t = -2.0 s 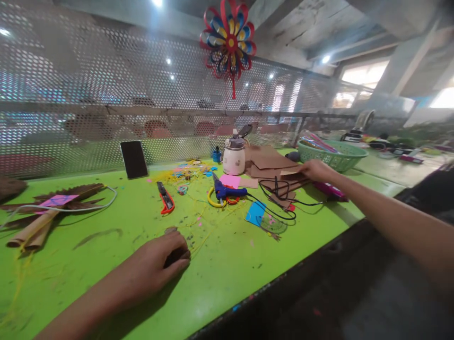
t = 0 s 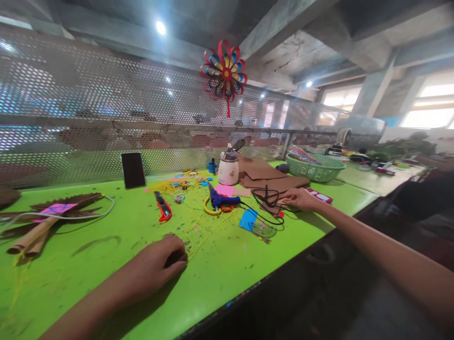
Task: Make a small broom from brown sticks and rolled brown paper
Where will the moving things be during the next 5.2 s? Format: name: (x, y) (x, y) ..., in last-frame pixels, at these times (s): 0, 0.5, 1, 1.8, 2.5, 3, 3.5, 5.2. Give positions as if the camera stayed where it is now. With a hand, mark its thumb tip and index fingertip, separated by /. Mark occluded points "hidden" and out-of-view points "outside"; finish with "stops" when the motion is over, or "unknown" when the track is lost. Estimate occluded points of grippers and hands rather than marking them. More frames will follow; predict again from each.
small brown paper scrap: (282, 200) (237, 190) (237, 189) (240, 193) (242, 196) stops
left hand: (183, 261)/(179, 265) (179, 264)/(178, 267) (179, 265)/(178, 269) (176, 271)/(175, 274) (185, 278)/(179, 265) (171, 231)/(167, 239) (175, 236)/(165, 248) (178, 248)/(177, 256)
right hand: (285, 200)/(280, 200) (240, 198)/(240, 194) (242, 196)/(242, 192) unknown

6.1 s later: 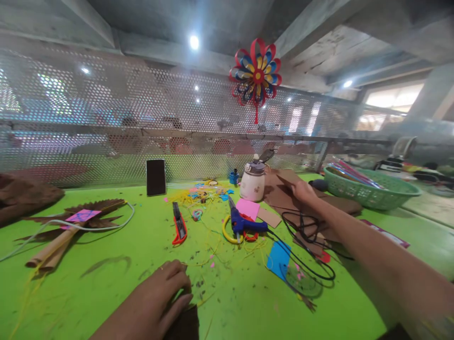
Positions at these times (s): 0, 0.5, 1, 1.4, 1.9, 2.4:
brown paper sheet: (285, 179) (309, 176) (230, 245) (168, 224) (192, 242) (201, 247)
left hand: (188, 295)/(189, 301) (190, 292)/(191, 296) (176, 269)/(176, 232) (117, 252)/(171, 224) (150, 247)/(160, 241) (154, 250)/(164, 242)
right hand: (287, 186)/(289, 184) (330, 171)/(321, 172) (251, 194)/(245, 187) (165, 287)/(168, 285) (173, 298)/(166, 285) (243, 202)/(240, 210)

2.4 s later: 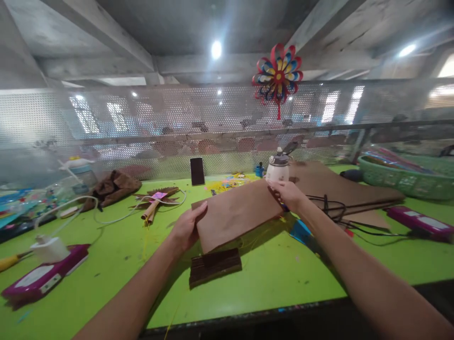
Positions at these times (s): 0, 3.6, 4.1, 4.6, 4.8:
brown paper sheet: (238, 213) (331, 180) stops
long folded brown paper strip: hidden (304, 182) (309, 176) (315, 169) (321, 168)
left hand: (210, 206)/(214, 204) (223, 220)/(224, 222) (229, 219)/(227, 220) (228, 219)/(226, 220) (228, 220)/(226, 224)
right hand: (268, 182)/(266, 189) (318, 170)/(318, 169) unknown

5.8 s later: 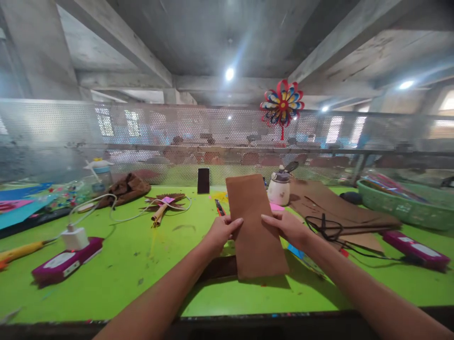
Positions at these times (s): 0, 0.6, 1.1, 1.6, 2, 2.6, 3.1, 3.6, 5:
long folded brown paper strip: (255, 225) (256, 229) (253, 226) (255, 225) (257, 218) (236, 249) (226, 242) (239, 224) (245, 227)
left hand: (246, 221)/(244, 225) (247, 226)/(248, 227) (246, 227)/(242, 233) (247, 227)/(243, 234) (238, 215)/(241, 229) (218, 208)/(222, 210) (203, 200)/(210, 199) (224, 205)/(230, 204) (231, 211)/(241, 211)
right hand: (264, 219)/(257, 220) (259, 213)/(255, 216) (264, 210)/(265, 201) (268, 210)/(270, 203) (275, 204)/(279, 214) unknown

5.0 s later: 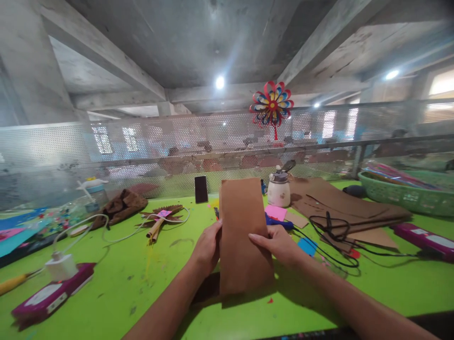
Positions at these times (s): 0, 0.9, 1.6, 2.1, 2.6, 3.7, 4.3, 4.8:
long folded brown paper strip: (244, 236) (245, 235) (247, 227) (255, 211) (282, 188) (316, 202) (279, 265) (293, 282)
left hand: (227, 220)/(238, 218) (228, 222)/(237, 220) (229, 219)/(228, 212) (236, 226)/(245, 225) (242, 236)/(242, 221) (273, 310)/(265, 253) outside outside

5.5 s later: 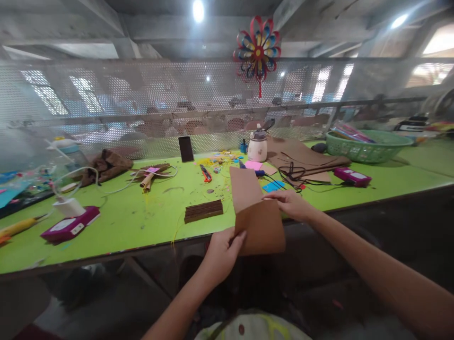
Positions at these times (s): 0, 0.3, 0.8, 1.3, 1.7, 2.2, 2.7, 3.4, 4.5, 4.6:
long folded brown paper strip: (253, 210) (259, 213) (258, 217) (255, 216) (255, 218) (256, 213) (253, 211) (253, 213) (255, 226) (255, 226)
left hand: (246, 233)/(249, 240) (247, 223)/(247, 235) (241, 243)/(238, 248) (252, 234)/(254, 240) (251, 236)/(250, 246) (252, 234)/(250, 245) (251, 235)/(250, 245) (256, 231)/(257, 231) (250, 240)/(251, 250) (249, 240)/(251, 249)
right hand: (267, 200)/(262, 202) (281, 200)/(268, 200) (268, 209)/(262, 197) (264, 206)/(259, 193) (262, 205)/(257, 193) (265, 201)/(262, 194) (262, 228)/(257, 216) (262, 228)/(257, 216) (245, 209)/(239, 204) (246, 210)/(240, 205)

